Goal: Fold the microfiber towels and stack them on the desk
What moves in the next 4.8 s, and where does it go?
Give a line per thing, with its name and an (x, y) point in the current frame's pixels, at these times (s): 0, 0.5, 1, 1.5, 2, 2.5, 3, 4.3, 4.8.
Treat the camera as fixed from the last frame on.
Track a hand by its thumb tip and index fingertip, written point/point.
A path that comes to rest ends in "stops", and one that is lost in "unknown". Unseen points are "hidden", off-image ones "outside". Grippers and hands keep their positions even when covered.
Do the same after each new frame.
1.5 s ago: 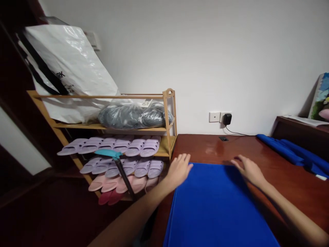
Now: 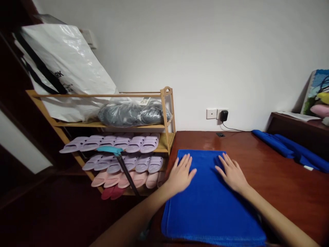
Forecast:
blue microfiber towel: (207, 191) (206, 189) (198, 164) (198, 151) (197, 147) stops
blue microfiber towel: (275, 144) (275, 144) (275, 144) (275, 144) (275, 144) (275, 144) (275, 144) (265, 199) (253, 218)
left hand: (195, 174)/(193, 160) (187, 226)/(197, 200) (191, 195)/(195, 177) (192, 179)/(194, 166) (191, 170)/(192, 159) (190, 169)/(192, 160) (189, 165)/(190, 155) (205, 190)/(210, 178) (254, 227)/(249, 199)
right hand: (217, 172)/(220, 159) (226, 227)/(224, 198) (213, 191)/(213, 172) (204, 181)/(209, 166) (204, 173)/(210, 161) (245, 165)/(246, 157) (274, 155)/(285, 152) (272, 211)/(268, 200) (255, 203)/(260, 212)

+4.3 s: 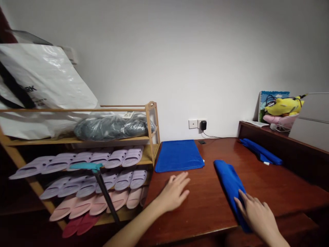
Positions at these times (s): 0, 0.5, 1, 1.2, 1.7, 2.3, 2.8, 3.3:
blue microfiber towel: (233, 191) (222, 207) (211, 207) (194, 203) (196, 204) (194, 209) (203, 205) (198, 207)
left hand: (187, 192)/(191, 181) (224, 214)/(222, 193) (184, 197)/(187, 187) (172, 192)/(177, 179) (194, 225)/(193, 197) (189, 205)/(188, 195) (184, 202)/(182, 185) (174, 197)/(173, 182)
right hand: (239, 201)/(238, 193) (227, 197)/(232, 204) (198, 193)/(195, 182) (180, 215)/(178, 192) (216, 211)/(206, 197) (201, 218)/(195, 199) (241, 197)/(236, 186) (220, 209)/(217, 191)

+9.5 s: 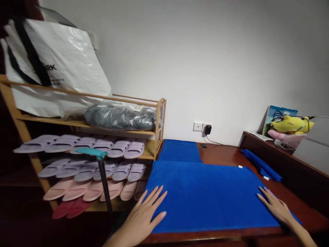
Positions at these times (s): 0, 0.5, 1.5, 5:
blue microfiber towel: (211, 192) (211, 192) (211, 192) (233, 174)
left hand: (164, 211)/(169, 191) (153, 211)/(158, 192) (167, 170)/(160, 161) (195, 126)/(194, 124)

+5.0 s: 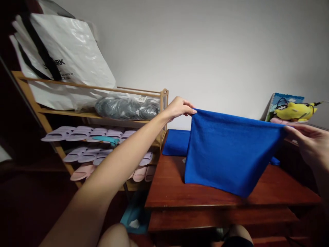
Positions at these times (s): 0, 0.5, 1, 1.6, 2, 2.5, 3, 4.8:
blue microfiber towel: (229, 152) (217, 144) (211, 157) (193, 179) (192, 179) (192, 180) (191, 179) (193, 186)
left hand: (195, 113)/(195, 112) (179, 109)/(176, 112) (163, 109)/(159, 116) (172, 141)/(170, 140) (179, 147)/(179, 143) (180, 151)/(178, 145) (181, 184)/(182, 169) (177, 215)/(183, 191)

